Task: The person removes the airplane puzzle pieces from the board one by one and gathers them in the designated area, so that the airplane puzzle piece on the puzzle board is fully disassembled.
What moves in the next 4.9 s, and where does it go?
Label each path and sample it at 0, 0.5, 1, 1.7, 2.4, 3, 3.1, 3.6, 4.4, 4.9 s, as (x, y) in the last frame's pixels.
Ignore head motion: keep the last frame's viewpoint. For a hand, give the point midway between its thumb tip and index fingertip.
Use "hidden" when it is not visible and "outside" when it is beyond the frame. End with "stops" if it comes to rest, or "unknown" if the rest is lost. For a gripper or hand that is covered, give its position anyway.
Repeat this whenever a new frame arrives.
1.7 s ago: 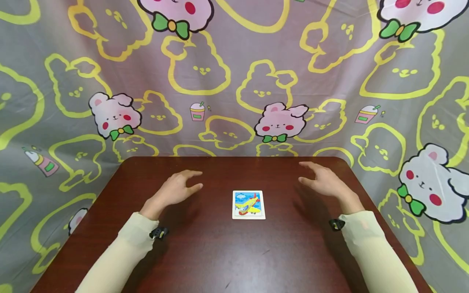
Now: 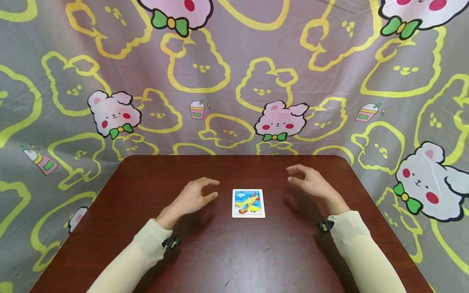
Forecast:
left hand: (217, 190) (222, 194) (226, 199) (233, 204) (237, 208) (239, 209) (240, 210) (241, 212) (243, 215) (243, 218)
right hand: (288, 174) (283, 175) (277, 177) (268, 179) (261, 182) (254, 184) (252, 185) (248, 186) (243, 188) (241, 189)

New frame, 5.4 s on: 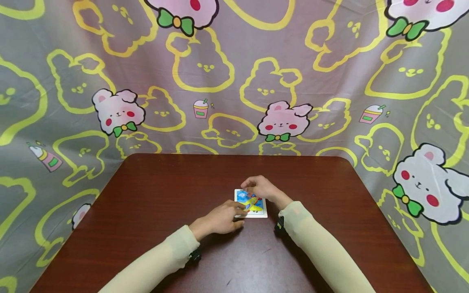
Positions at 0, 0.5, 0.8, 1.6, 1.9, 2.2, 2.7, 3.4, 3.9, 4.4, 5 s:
blue puzzle piece with cloud: (241, 195) (240, 193) (240, 193) (241, 193) (241, 194) (241, 194) (242, 192) (251, 191) (259, 189) (267, 189) (272, 191)
right hand: (243, 189) (242, 188) (242, 188) (241, 189) (241, 190) (241, 191) (243, 190) (251, 188) (260, 187) (268, 186) (274, 188)

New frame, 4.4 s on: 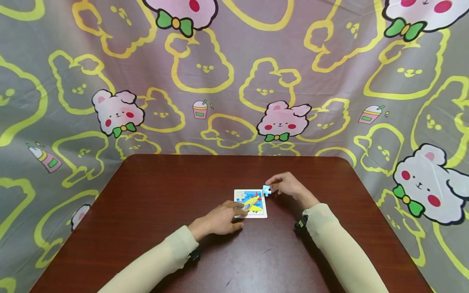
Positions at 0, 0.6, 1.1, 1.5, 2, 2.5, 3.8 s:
right hand: (269, 187) (274, 189) (274, 189) (274, 187) (269, 185) (263, 185) (252, 189)

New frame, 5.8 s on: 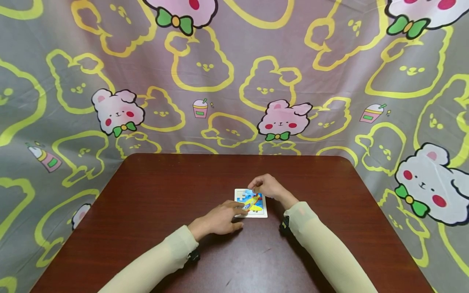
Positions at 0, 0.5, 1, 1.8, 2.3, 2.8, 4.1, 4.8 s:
blue sky puzzle piece: (249, 193) (249, 193) (250, 192) (261, 189) (272, 189) (279, 190) (287, 192) (287, 194)
right hand: (250, 190) (250, 191) (251, 188) (263, 186) (274, 185) (282, 186) (289, 187) (280, 185)

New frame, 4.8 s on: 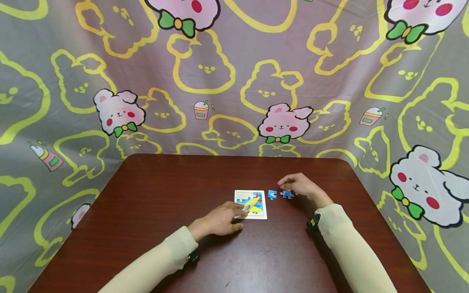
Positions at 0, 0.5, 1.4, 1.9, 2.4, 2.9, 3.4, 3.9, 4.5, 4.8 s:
puzzle piece with red airplane tail: (258, 196) (258, 196) (258, 196) (258, 196) (257, 195) (257, 195) (257, 194) (260, 194) (265, 192) (270, 191)
right hand: (280, 186) (271, 187) (261, 191) (260, 192) (259, 192) (259, 193) (259, 193) (261, 191) (267, 189) (271, 187)

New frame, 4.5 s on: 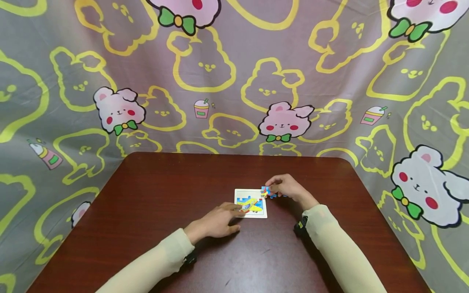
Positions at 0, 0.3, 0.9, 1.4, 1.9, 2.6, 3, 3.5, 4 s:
puzzle piece with red airplane tail: (265, 191) (270, 190) (279, 188) (287, 190) (293, 189) (302, 192) stops
right hand: (267, 188) (271, 186) (281, 184) (289, 186) (296, 186) (305, 188) (305, 189) (306, 188) (299, 186)

